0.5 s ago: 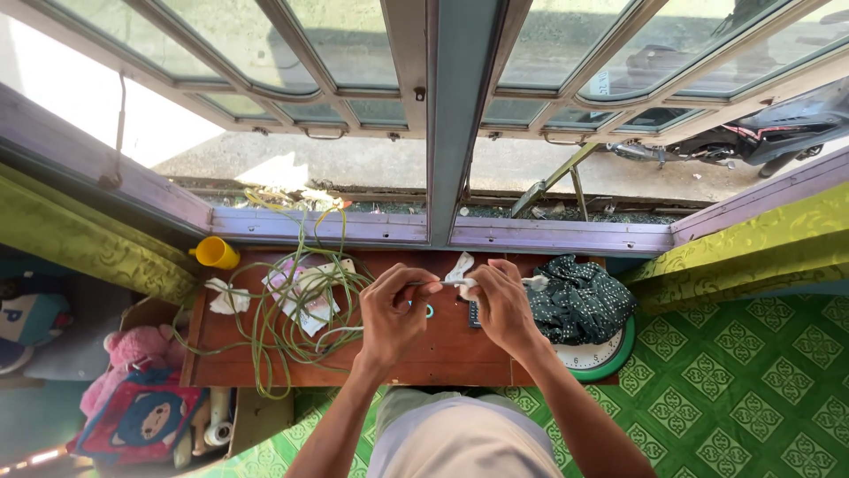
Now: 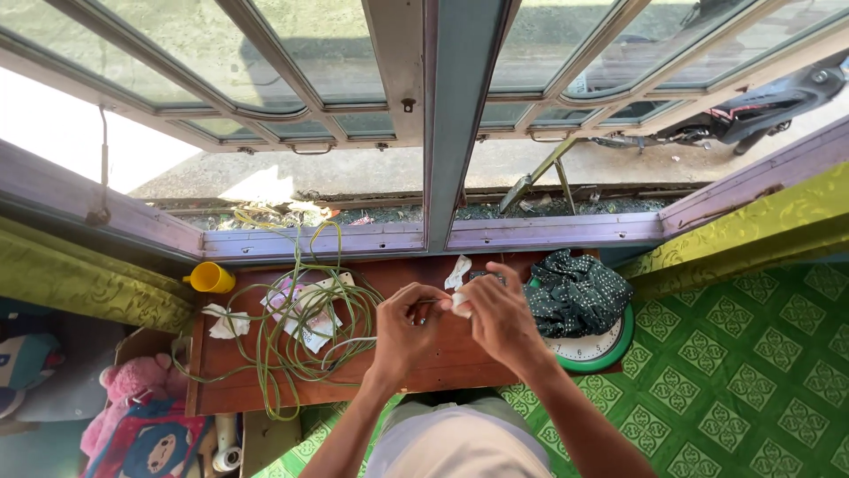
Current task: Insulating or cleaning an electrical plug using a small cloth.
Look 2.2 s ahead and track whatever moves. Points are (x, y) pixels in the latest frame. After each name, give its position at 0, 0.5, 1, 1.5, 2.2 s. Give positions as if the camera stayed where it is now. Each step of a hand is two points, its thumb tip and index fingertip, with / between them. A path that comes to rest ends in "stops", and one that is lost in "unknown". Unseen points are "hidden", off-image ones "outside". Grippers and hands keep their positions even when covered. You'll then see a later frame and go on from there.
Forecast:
small white cloth: (460, 304) (471, 302) (486, 291) (488, 295) (514, 298)
white electrical cable with plug: (438, 303) (447, 298) (450, 291) (471, 291) (502, 295)
left hand: (444, 302)/(442, 300) (441, 296)/(439, 295) (436, 289)/(435, 266) (470, 290)/(477, 286) (501, 291)/(506, 283)
right hand: (471, 298)/(465, 295) (475, 301)/(472, 295) (491, 289)/(486, 285) (492, 295)/(490, 295) (517, 292)/(520, 292)

